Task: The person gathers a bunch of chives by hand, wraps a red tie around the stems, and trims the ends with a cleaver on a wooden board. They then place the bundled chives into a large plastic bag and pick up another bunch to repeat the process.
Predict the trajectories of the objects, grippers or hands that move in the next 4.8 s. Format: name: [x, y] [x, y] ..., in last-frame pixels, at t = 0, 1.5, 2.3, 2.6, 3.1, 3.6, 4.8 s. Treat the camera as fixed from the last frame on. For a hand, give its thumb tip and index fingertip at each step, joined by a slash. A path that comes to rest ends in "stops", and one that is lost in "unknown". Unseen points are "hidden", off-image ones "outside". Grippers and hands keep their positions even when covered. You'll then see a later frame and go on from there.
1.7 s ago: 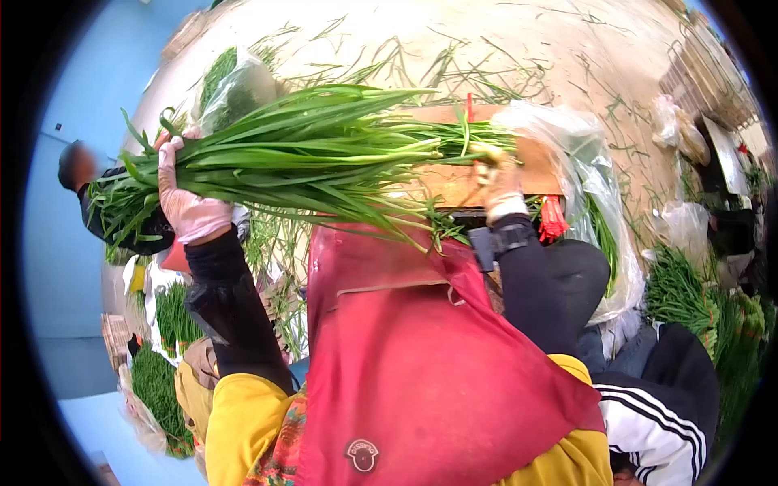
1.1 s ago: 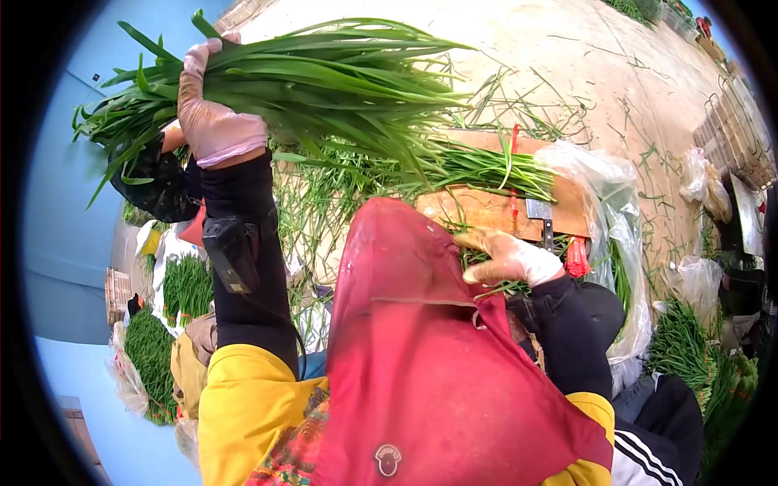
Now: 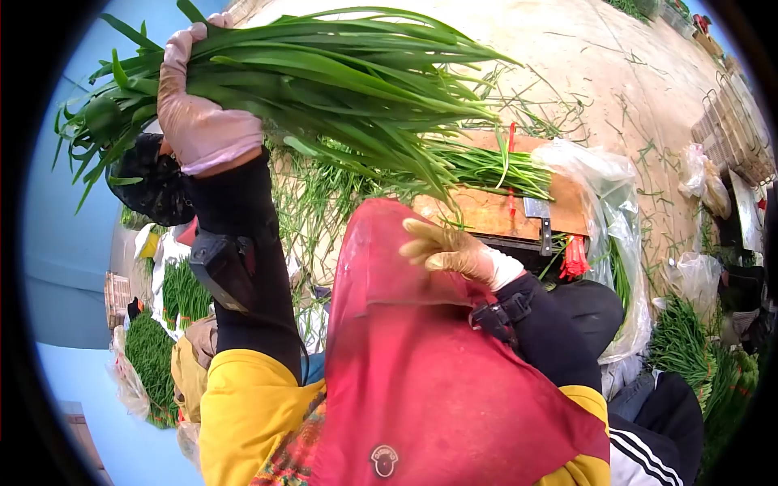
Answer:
bunch of green chives: [304, 83] [388, 287] [398, 276] [397, 283] [393, 280] [384, 285] [407, 283]
left hand: [176, 48]/[190, 35] [414, 261]/[405, 239] [417, 225]/[409, 218] [414, 250]/[408, 240] [435, 222]/[429, 219] [378, 206]/[377, 203] [463, 206]/[464, 166]
right hand: [430, 261]/[410, 229] [457, 212]/[448, 183] [464, 213]/[452, 186] [464, 207]/[448, 190] [461, 208]/[450, 191] [462, 213]/[451, 194] [460, 220]/[459, 202]

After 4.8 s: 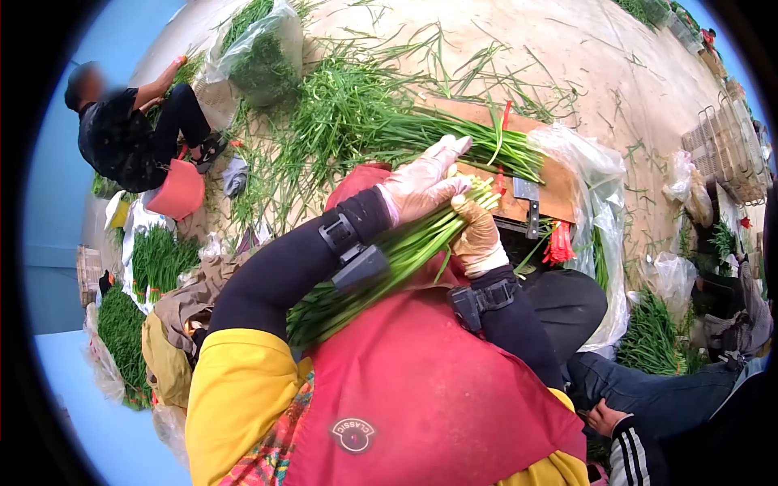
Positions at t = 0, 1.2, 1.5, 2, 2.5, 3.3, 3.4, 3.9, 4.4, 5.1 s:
bunch of green chives: [395, 261] [392, 255] [392, 262] [388, 262] [382, 254] [382, 259] [382, 262] [389, 266] [408, 259] [474, 201]
left hand: [463, 183]/[466, 139] [404, 275]/[421, 241] [408, 273]/[423, 239] [398, 263]/[417, 236] [389, 242]/[408, 225] [370, 236]/[390, 221] [372, 239]/[393, 227] [397, 236]/[422, 250] [407, 268]/[434, 229] [274, 267]/[273, 248]
right hand: [458, 197]/[458, 178] [482, 179]/[465, 152] [444, 197]/[442, 183] [506, 225]/[504, 224] [420, 294]/[424, 289] [457, 217]/[444, 182] [458, 218]/[443, 180] [451, 209]/[428, 160] [470, 174]/[457, 159] [634, 175]/[625, 156]

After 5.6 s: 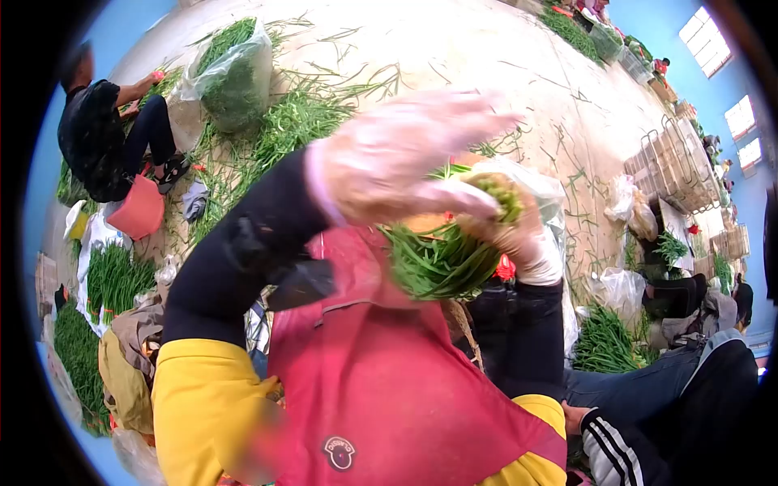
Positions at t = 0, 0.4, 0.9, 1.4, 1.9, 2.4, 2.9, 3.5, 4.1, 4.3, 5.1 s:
bunch of green chives: [452, 249] [442, 254] [490, 200] [398, 101] [365, 44] [430, 151] [426, 166] [438, 169] [449, 176] stops
large clear plastic bag: [545, 207] [545, 207] [545, 207] [545, 207] [545, 207] [545, 207] [561, 141] [576, 188] [549, 239] stops
left hand: [476, 209]/[507, 110] [494, 213]/[523, 128] [497, 253]/[495, 140] [424, 123]/[419, 87] [379, 58]/[383, 31] [446, 159]/[464, 147] [448, 195]/[465, 157] [449, 195]/[468, 158] [446, 196]/[465, 160] [444, 196]/[461, 161] [441, 195]/[455, 162]
right hand: [463, 213]/[466, 184] [465, 211]/[467, 192] [532, 144]/[534, 117] [530, 131]/[515, 102] [439, 184]/[438, 186] [486, 190]/[483, 189] [506, 171]/[505, 164] [570, 254]/[563, 253] [581, 323]/[579, 322] [544, 324]/[551, 323] [534, 328]/[549, 321]

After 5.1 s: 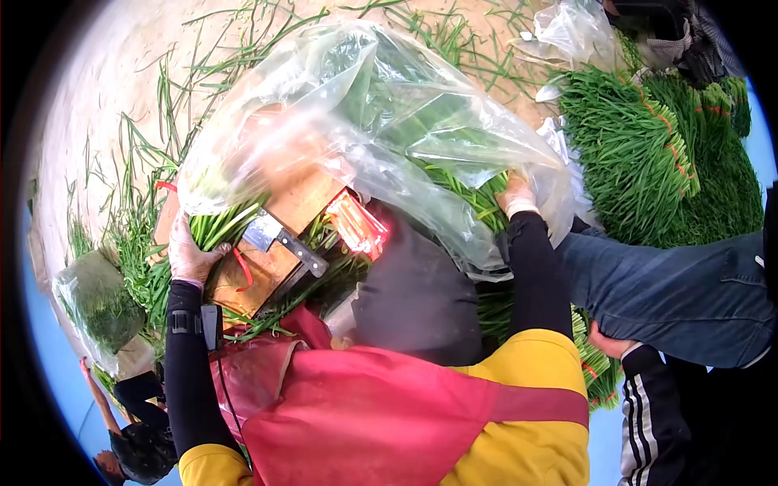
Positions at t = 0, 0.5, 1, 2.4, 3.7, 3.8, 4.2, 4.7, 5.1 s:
bunch of green chives: [204, 228] [207, 229] hidden [200, 233] [198, 230] [197, 231] [194, 238] [154, 314] [161, 341]
bunch of green chives: [462, 176] [470, 182] [469, 175] [450, 152] [458, 152] [459, 151] [461, 143] [474, 134] [532, 167]
right hand: [497, 190]/[511, 161] [494, 202]/[505, 186] [493, 212]/[500, 195] [492, 183]/[502, 166] [493, 199]/[498, 183] [492, 200]/[502, 180] [506, 192]/[513, 177] [570, 202]/[565, 171] [643, 279]/[643, 235]

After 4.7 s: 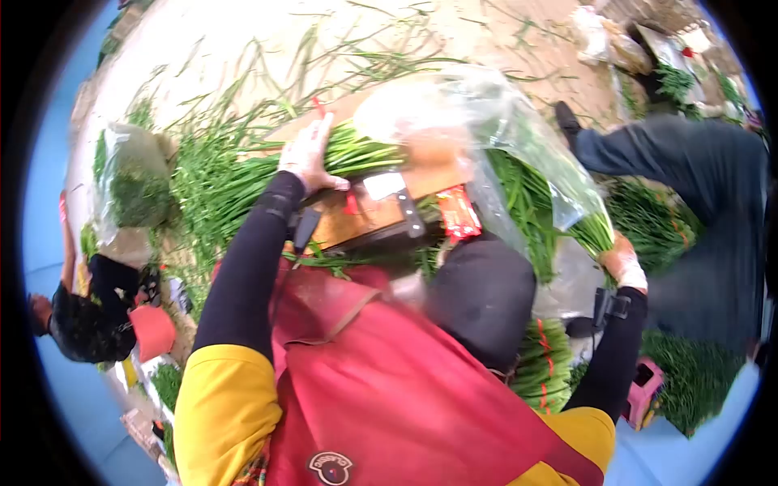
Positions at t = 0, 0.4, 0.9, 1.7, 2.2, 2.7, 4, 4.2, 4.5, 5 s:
bunch of green chives: [292, 166] [280, 201] [250, 288] stops
bunch of green chives: [553, 188] [592, 207] [666, 210] [422, 245] [390, 240] [314, 253] [192, 240] [187, 243] [182, 249] [153, 309]
left hand: [341, 182]/[329, 110] [325, 192]/[310, 120] [349, 221]/[345, 180] [448, 377]/[526, 303] [300, 224]/[394, 180] [207, 248]/[278, 163] [131, 242]/[152, 187] [87, 234]/[103, 187] [76, 219]/[89, 199] unknown
right hand: [602, 252]/[603, 232] [646, 295]/[648, 268] [681, 369]/[694, 331] [540, 359]/[550, 324] [499, 364]/[498, 325] [471, 352]/[459, 326] [344, 304]/[323, 237] [356, 282]/[347, 257] [368, 266]/[361, 244] [424, 287]/[424, 271]

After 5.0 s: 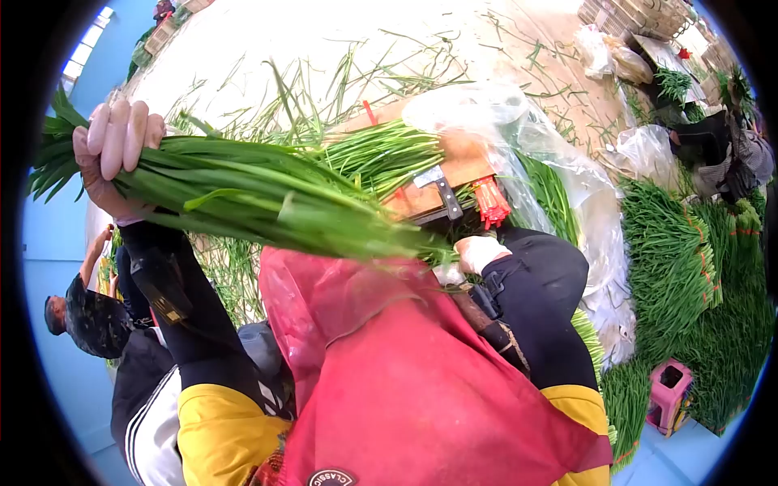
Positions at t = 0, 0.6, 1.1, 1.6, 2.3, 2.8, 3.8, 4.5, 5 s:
bunch of green chives: [237, 192] [231, 211] [225, 211] [248, 181] [257, 125] [257, 92] [295, 64] [291, 64] [307, 58]
left hand: [88, 120]/[98, 154] [65, 171]/[86, 213] [59, 168]/[83, 214] [91, 77]/[97, 106] [125, 106]/[134, 100] [130, 89]/[145, 78] [141, 41]/[160, 29] [131, 48]/[153, 32] [128, 48]/[153, 26]
right hand: [463, 264]/[462, 252] [389, 206]/[386, 153] [414, 220]/[406, 206] [436, 164]/[403, 149] [459, 260]/[460, 266] [458, 220]/[446, 203] [394, 214]/[393, 204] [395, 235]/[383, 229] [377, 213]/[380, 175]

